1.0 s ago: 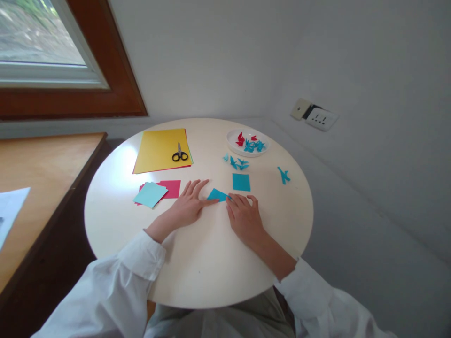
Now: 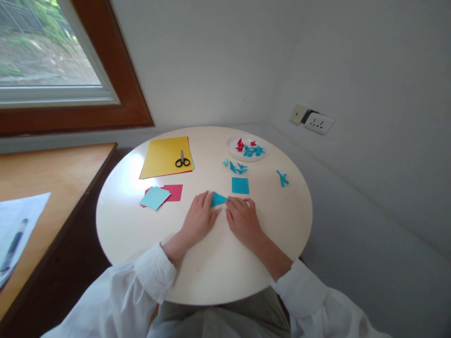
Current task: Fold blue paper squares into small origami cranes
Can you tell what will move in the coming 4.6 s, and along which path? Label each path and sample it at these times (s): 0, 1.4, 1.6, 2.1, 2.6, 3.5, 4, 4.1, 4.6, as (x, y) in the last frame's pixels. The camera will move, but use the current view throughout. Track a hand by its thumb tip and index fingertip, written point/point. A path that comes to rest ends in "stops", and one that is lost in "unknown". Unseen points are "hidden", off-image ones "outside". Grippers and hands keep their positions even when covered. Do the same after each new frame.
blue folded origami paper: (218, 199) (218, 202) (220, 204) (212, 192) (212, 188) stops
left hand: (218, 210)/(214, 194) (210, 208)/(216, 203) (211, 210)/(217, 208) (207, 195)/(205, 195) (202, 193)/(207, 191) (206, 196)/(206, 194) (210, 191)/(204, 193) stops
right hand: (228, 208)/(223, 202) (230, 212)/(219, 200) (237, 209)/(221, 201) (222, 192)/(217, 192) (219, 190)/(216, 190) (214, 193)/(216, 193) (211, 191)/(217, 182) (211, 191)/(217, 182) (209, 194)/(212, 180)

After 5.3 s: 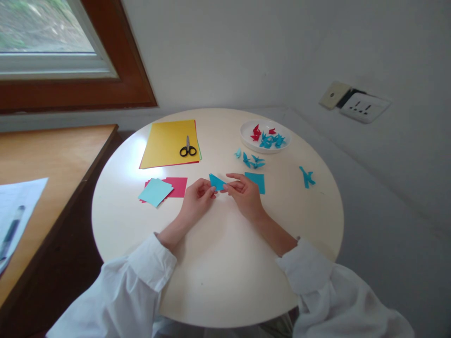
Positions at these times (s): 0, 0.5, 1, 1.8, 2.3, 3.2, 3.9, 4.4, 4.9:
blue folded origami paper: (217, 183) (218, 183) (217, 183) (218, 184) (218, 183) (219, 184) (220, 185) (223, 191) (223, 194)
left hand: (216, 187)/(214, 190) (217, 188)/(214, 190) (217, 189)/(214, 190) (217, 191)/(218, 191) (217, 189)/(213, 188) (220, 191)/(218, 196) (220, 192)/(221, 194) (221, 196)/(221, 200) (223, 191)/(221, 195)
right hand: (222, 185)/(226, 177) (222, 186)/(226, 177) (223, 186)/(226, 177) (223, 186)/(227, 177) (224, 185)/(226, 178) (221, 188)/(224, 176) (220, 187)/(223, 177) (220, 185)/(222, 184) (224, 183)/(225, 186)

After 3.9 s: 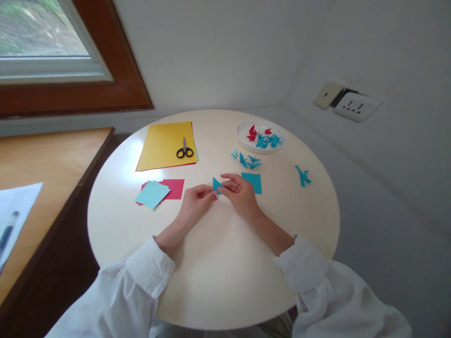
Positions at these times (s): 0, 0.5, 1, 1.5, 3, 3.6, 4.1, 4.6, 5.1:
blue folded origami paper: (217, 186) (220, 192) (220, 195) (216, 193) (213, 192) (215, 194) (219, 189) (219, 192) (217, 194)
right hand: (217, 188)/(220, 177) (217, 186)/(219, 185) (221, 184)/(222, 187) (221, 184)/(220, 186) (219, 187)/(222, 192) (219, 188)/(221, 191) (219, 187)/(220, 190) (215, 193)/(217, 196) (215, 195)/(218, 199)

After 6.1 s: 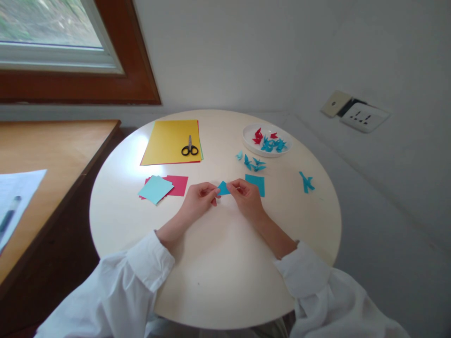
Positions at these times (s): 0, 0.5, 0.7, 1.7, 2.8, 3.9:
left hand: (221, 189)/(219, 197) (221, 194)/(222, 187) (220, 190)/(222, 186) (223, 193)/(223, 190) (218, 191)/(220, 190) (216, 191)/(219, 194)

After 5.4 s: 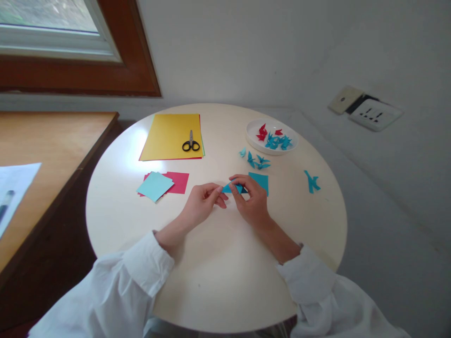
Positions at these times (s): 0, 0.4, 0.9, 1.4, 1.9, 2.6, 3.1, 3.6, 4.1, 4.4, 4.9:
blue folded origami paper: (230, 189) (230, 189) (231, 189) (231, 189) (230, 189) (231, 189) (231, 192) (223, 184) (221, 184) (219, 188) (215, 189)
left hand: (227, 187)/(227, 199) (224, 187)/(226, 200) (223, 190)/(226, 200) (221, 192)/(226, 201) (221, 199)/(228, 199) (225, 191)/(226, 202) (227, 190)/(226, 200) (225, 186)/(220, 193) (221, 186)/(215, 188) (222, 189)/(221, 183) (219, 187)/(220, 186)

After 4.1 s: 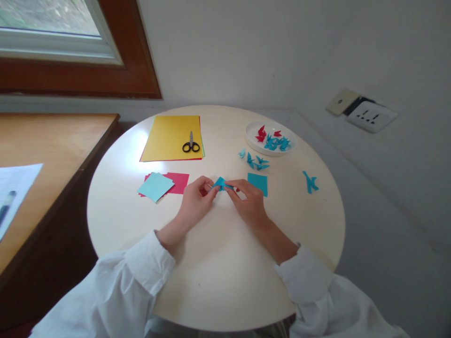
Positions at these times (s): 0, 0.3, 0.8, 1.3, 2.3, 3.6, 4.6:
blue folded origami paper: (221, 184) (219, 188) (215, 189) (214, 190) (213, 189) (215, 193) (215, 193)
right hand: (226, 187)/(222, 185) (227, 185)/(224, 184) (223, 188)/(224, 187) (226, 189)/(223, 189) (225, 189)/(226, 189) (225, 193)/(227, 197) (223, 191)/(226, 194)

